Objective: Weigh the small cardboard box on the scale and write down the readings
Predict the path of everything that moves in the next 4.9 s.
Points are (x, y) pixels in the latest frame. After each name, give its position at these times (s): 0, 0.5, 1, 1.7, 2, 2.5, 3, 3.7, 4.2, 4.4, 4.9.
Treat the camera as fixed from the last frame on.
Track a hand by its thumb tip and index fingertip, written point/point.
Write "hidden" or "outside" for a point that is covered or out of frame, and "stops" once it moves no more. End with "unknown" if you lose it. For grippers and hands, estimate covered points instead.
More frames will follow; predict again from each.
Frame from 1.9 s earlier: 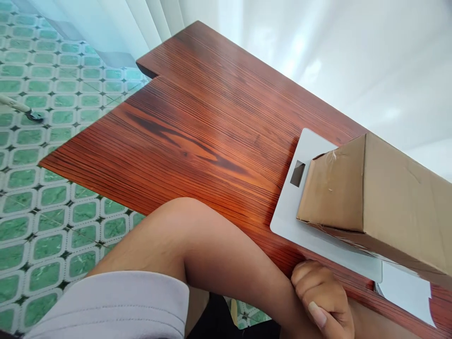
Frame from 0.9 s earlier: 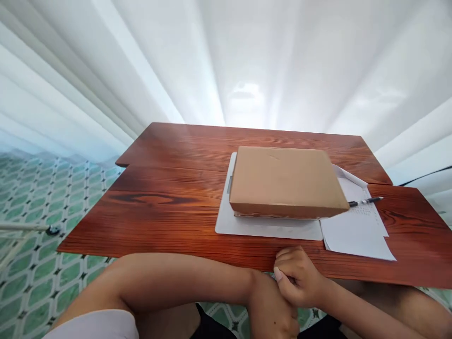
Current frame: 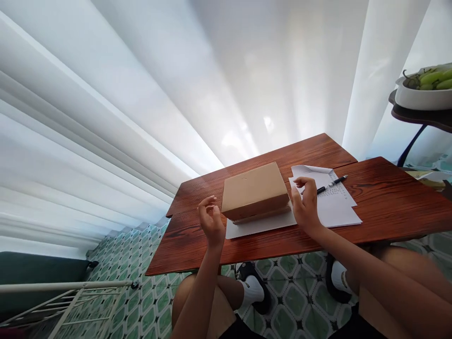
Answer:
small brown cardboard box: (255, 192) (256, 192) (253, 193) (202, 196) (189, 206) (191, 213) stops
left hand: (214, 207)/(215, 200) (226, 203)/(225, 194) (222, 203)/(224, 195) (169, 210)/(173, 202) (160, 219)/(165, 210) (162, 223)/(163, 213) (168, 225)/(167, 215) (161, 226)/(159, 208) (218, 214)/(227, 203) (243, 220)/(253, 210) (318, 243)/(321, 237)
right hand: (296, 188)/(294, 185) (286, 190)/(283, 180) (280, 197)/(279, 179) (222, 197)/(222, 180) (209, 200)/(209, 190) (209, 204)/(210, 195) (211, 206)/(212, 197) (222, 207)/(219, 193) (264, 191)/(261, 195) (289, 180)/(289, 184) (333, 182)/(323, 176)

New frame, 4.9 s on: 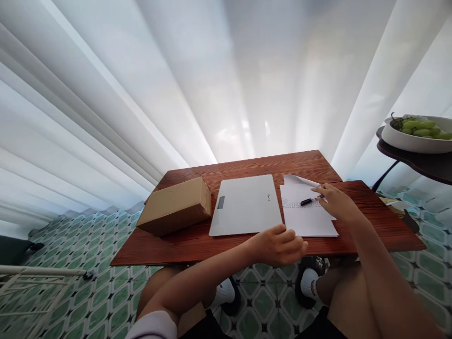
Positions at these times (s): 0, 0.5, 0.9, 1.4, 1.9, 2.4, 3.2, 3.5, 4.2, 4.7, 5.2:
black pen: (313, 199) (313, 199) (311, 197) (317, 178) (339, 190) (344, 198) (346, 196) (349, 196) (349, 196) (355, 195) (306, 192)
left hand: (300, 251)/(303, 246) (334, 258)/(342, 252) (329, 258)/(341, 248) (329, 258)/(340, 247) (329, 257)/(337, 244) (330, 255)/(336, 238) stops
right hand: (319, 197)/(311, 190) (315, 197)/(309, 191) (314, 198)/(312, 199) (317, 183)/(322, 183) (343, 176)/(333, 186) (326, 192)/(328, 201) (322, 196)/(333, 206) (324, 195)/(333, 205) (324, 196)/(333, 205) (329, 189)/(336, 200) (314, 191)/(314, 186)

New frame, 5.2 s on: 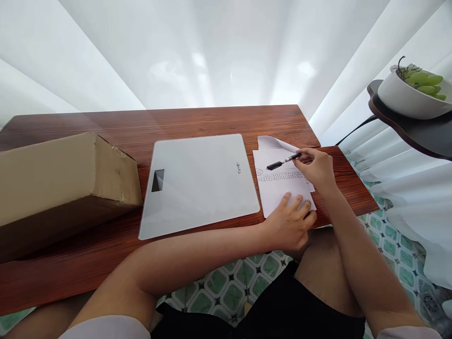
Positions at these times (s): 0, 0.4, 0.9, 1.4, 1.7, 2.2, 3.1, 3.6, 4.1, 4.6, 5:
small brown cardboard box: (53, 192) (53, 192) (53, 192) (53, 192) (53, 192) (53, 192) outside outside outside outside outside
black pen: (285, 161) (272, 158) (264, 163) stops
left hand: (306, 229)/(312, 212) (307, 229)/(311, 213) (310, 239)/(304, 232) (189, 222)/(203, 201) outside/(8, 201) outside outside outside outside outside (1, 204)/outside
right hand: (294, 160)/(295, 153) (284, 161)/(283, 155) (280, 143)/(273, 163) (269, 155)/(265, 168) (268, 156)/(264, 167) (252, 160)/(251, 166) (62, 192)/(113, 160) (70, 192)/(93, 165) (53, 190)/(73, 159) (80, 184)/(111, 141) (177, 170)/(191, 133)

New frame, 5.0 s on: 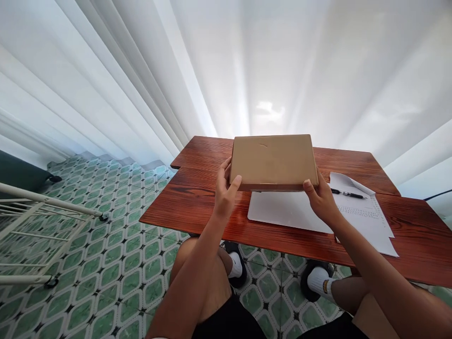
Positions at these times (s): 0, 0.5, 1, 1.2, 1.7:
small brown cardboard box: (273, 163) (303, 172) (307, 177) (307, 179) (307, 182)
left hand: (240, 174)/(232, 158) (265, 187)/(262, 163) (270, 190)/(267, 167) stops
right hand: (304, 178)/(303, 160) (333, 197)/(332, 173) (336, 197)/(337, 175) (336, 196)/(337, 177) (336, 198)/(339, 178)

